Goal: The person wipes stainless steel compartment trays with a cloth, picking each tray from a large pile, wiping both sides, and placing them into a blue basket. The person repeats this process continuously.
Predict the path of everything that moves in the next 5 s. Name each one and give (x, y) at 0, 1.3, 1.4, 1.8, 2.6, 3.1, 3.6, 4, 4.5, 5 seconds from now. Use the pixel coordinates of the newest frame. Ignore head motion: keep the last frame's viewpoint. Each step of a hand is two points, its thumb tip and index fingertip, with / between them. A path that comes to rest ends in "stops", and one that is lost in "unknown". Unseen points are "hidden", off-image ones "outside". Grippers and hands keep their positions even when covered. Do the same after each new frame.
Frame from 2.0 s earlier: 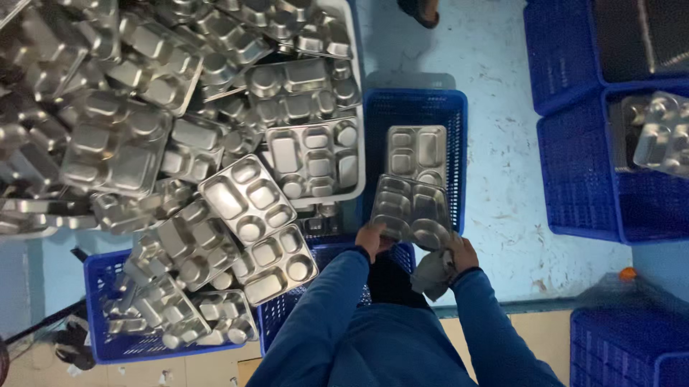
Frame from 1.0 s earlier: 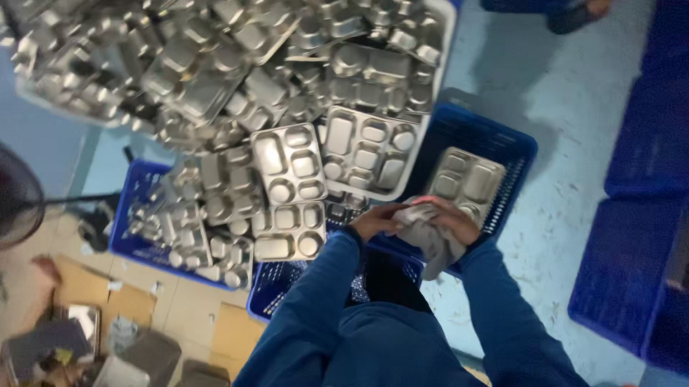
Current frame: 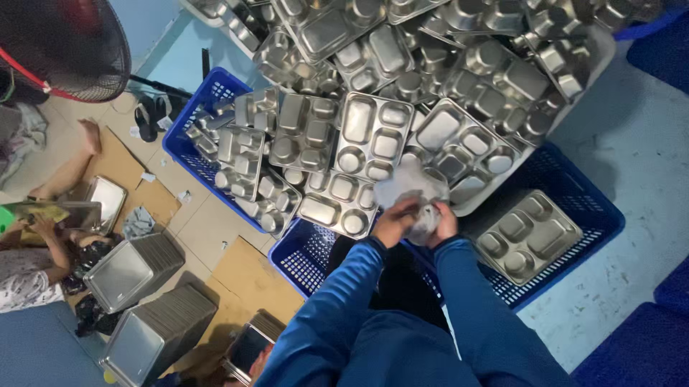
light gray cloth: (413, 196) (402, 161) (403, 143) (414, 142) (491, 121) (408, 194) (364, 220) (444, 243) (468, 239) (426, 188)
steel compartment tray: (372, 137) (389, 140) (388, 125) (398, 118) (405, 180) (361, 148) (388, 127) (436, 145) (452, 140) (428, 183)
left hand: (413, 220)/(416, 204) (372, 159)/(375, 145) (367, 163)/(377, 143) (372, 154)/(378, 140) (367, 197)/(380, 177) (306, 157)/(321, 142) (353, 155)/(364, 144) (425, 244)/(433, 225) (327, 174)/(342, 138) (348, 169)/(373, 148)
right hand: (437, 200)/(425, 199) (382, 176)/(390, 168) (379, 166)/(395, 149) (398, 153)/(427, 132) (495, 144)/(494, 116) (414, 215)/(421, 194) (355, 244)/(382, 202) (443, 231)/(455, 199) (485, 218)/(497, 202) (401, 224)/(399, 194)

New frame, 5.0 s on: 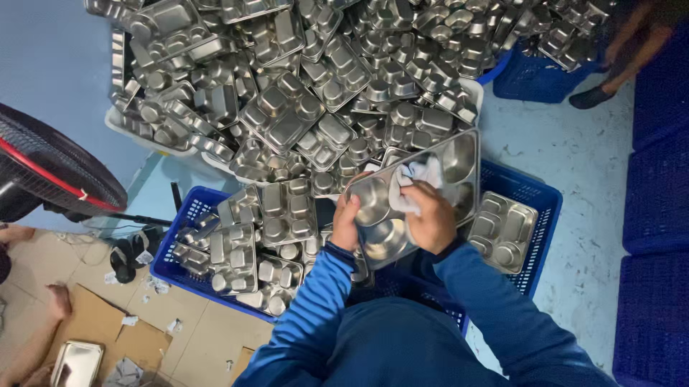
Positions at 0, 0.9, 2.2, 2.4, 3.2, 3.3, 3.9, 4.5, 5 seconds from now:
light gray cloth: (415, 183) (481, 269) (428, 272) (396, 256) (370, 245) (371, 245) (330, 187) (458, 164) (465, 190)
steel compartment tray: (412, 199) (495, 164) (540, 174) stops
steel compartment tray: (287, 212) (287, 212) (287, 212) (287, 212) (296, 201) (292, 199) (296, 176) (395, 185) (412, 182)
left hand: (355, 196)/(366, 179) (393, 195)/(410, 187) (410, 271)/(388, 260) (385, 269)/(362, 264) (288, 250)/(298, 246) (284, 246)/(293, 239) (309, 212)/(318, 218) (299, 194)/(329, 185) (338, 192)/(342, 182)
right hand: (408, 215)/(398, 194) (500, 250)/(488, 249) (436, 268)/(428, 267) (404, 256)/(399, 256) (375, 250)/(377, 248) (377, 249)/(377, 247) (329, 197)/(343, 170) (433, 156)/(440, 138) (474, 194)/(471, 154)

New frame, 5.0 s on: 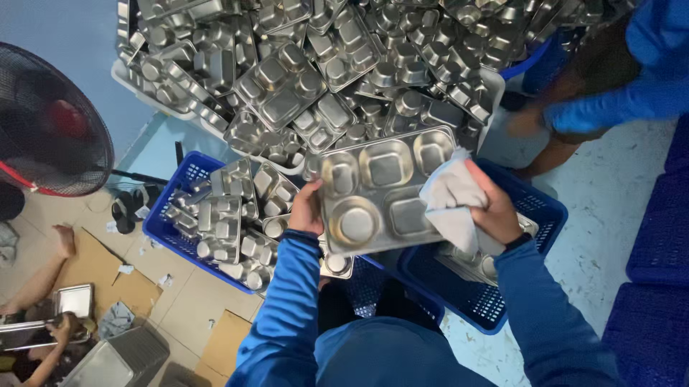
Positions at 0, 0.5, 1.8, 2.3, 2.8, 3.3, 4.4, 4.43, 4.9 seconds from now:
light gray cloth: (455, 202) (454, 202) (470, 244) (492, 182) (406, 245) (415, 209) (405, 190) (403, 186) (419, 181)
steel compartment tray: (390, 190) (400, 192) (412, 161) (421, 172) (399, 125) (444, 136) (405, 167) (403, 166) (406, 156)
left hand: (320, 183)/(328, 173) (336, 192)/(339, 185) (334, 192)/(343, 173) (336, 170)/(356, 154) (375, 189)/(377, 157) (388, 198)/(398, 140) (373, 192)/(386, 175) (371, 192)/(386, 176) (371, 190)/(377, 165)
right hand: (464, 208)/(469, 163) (465, 205)/(486, 181) (495, 237)/(505, 225) (487, 197)/(498, 178) (411, 228)/(415, 210) (390, 230)/(389, 226) (392, 206)/(387, 177) (394, 214)/(387, 175) (401, 241)/(390, 206)

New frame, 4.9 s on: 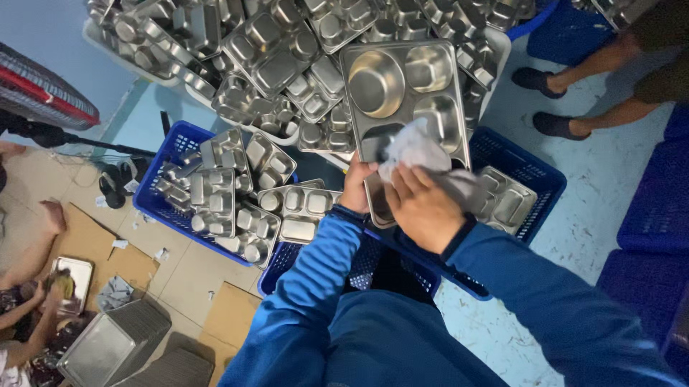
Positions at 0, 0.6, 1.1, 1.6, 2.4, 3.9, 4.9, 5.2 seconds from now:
light gray cloth: (420, 156) (387, 203) (415, 174) (395, 181) (391, 218) (485, 201) (470, 223) (492, 230)
steel compartment tray: (407, 129) (402, 121) (387, 119) (406, 127) (406, 136) (414, 109) (424, 127) (455, 172)
left hand: (369, 166)/(375, 139) (350, 169)/(363, 150) (349, 161)/(363, 145) (357, 169)/(366, 150) (372, 188)/(369, 143) (345, 172)/(370, 154) (314, 171)/(361, 141) (401, 193)/(409, 191)
right hand: (402, 219)/(389, 184) (358, 256)/(374, 172) (388, 211)/(381, 180) (354, 244)/(365, 174) (400, 238)/(385, 190) (483, 183)/(510, 162) (482, 214)/(487, 195) (496, 242)/(501, 224)

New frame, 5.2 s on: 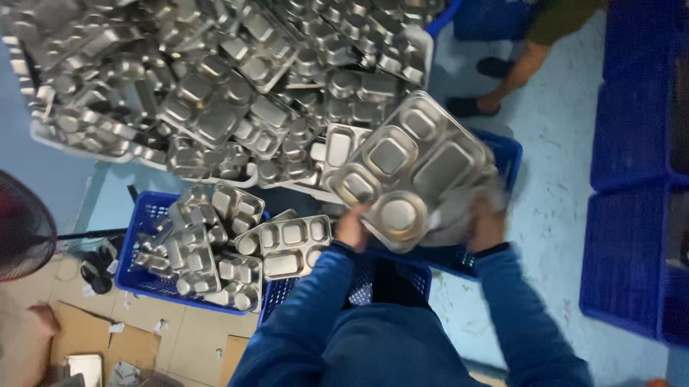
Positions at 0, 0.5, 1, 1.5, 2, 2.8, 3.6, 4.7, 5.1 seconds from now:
light gray cloth: (461, 215) (466, 287) (454, 253) (375, 223) (345, 211) (357, 201) (343, 233) (292, 160) (310, 221)
steel compartment tray: (411, 170) (451, 233) (459, 193) stops
steel compartment tray: (295, 246) (295, 246) (295, 246) (295, 246) (295, 246) (295, 246) (314, 253) (299, 205) (284, 180)
left hand: (365, 204)/(373, 200) (404, 242)/(404, 228) (399, 234)/(388, 220) (357, 226)/(356, 216) (327, 220)/(306, 208) (320, 225)/(320, 217) (310, 263)/(306, 270) (303, 211)/(313, 208) (252, 197)/(271, 193)
right hand: (467, 226)/(467, 207) (475, 269)/(479, 259) (467, 259)/(463, 242) (406, 225)/(397, 205) (366, 208)/(363, 195) (381, 192)/(385, 190) (346, 248)/(348, 232) (301, 197)/(302, 160) (317, 268)/(297, 230)

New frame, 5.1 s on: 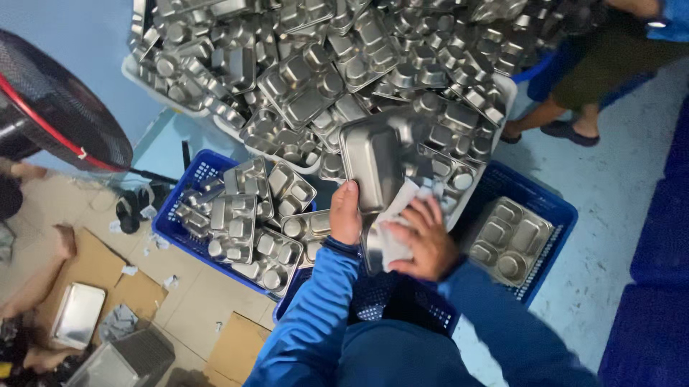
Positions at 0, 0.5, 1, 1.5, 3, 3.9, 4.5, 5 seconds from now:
light gray cloth: (401, 220) (406, 180) (417, 173) (413, 213) (436, 217) (458, 198) (448, 164) (533, 204)
steel compartment tray: (388, 177) (383, 159) (373, 174) (370, 171) (351, 168) (392, 206) (390, 226) (412, 218)
left hand: (352, 183)/(368, 186) (355, 188)/(368, 182) (334, 179)/(353, 186) (321, 165)/(343, 170) (286, 138)/(315, 131) (336, 199)/(349, 211) (403, 294)/(394, 274) (337, 200)/(353, 189)
right hand: (393, 264)/(388, 225) (389, 215)/(390, 198) (404, 199)/(432, 164) (409, 214)/(430, 176) (426, 247)/(434, 212) (474, 170)/(479, 145) (470, 194)/(466, 169) (496, 198)/(512, 182)

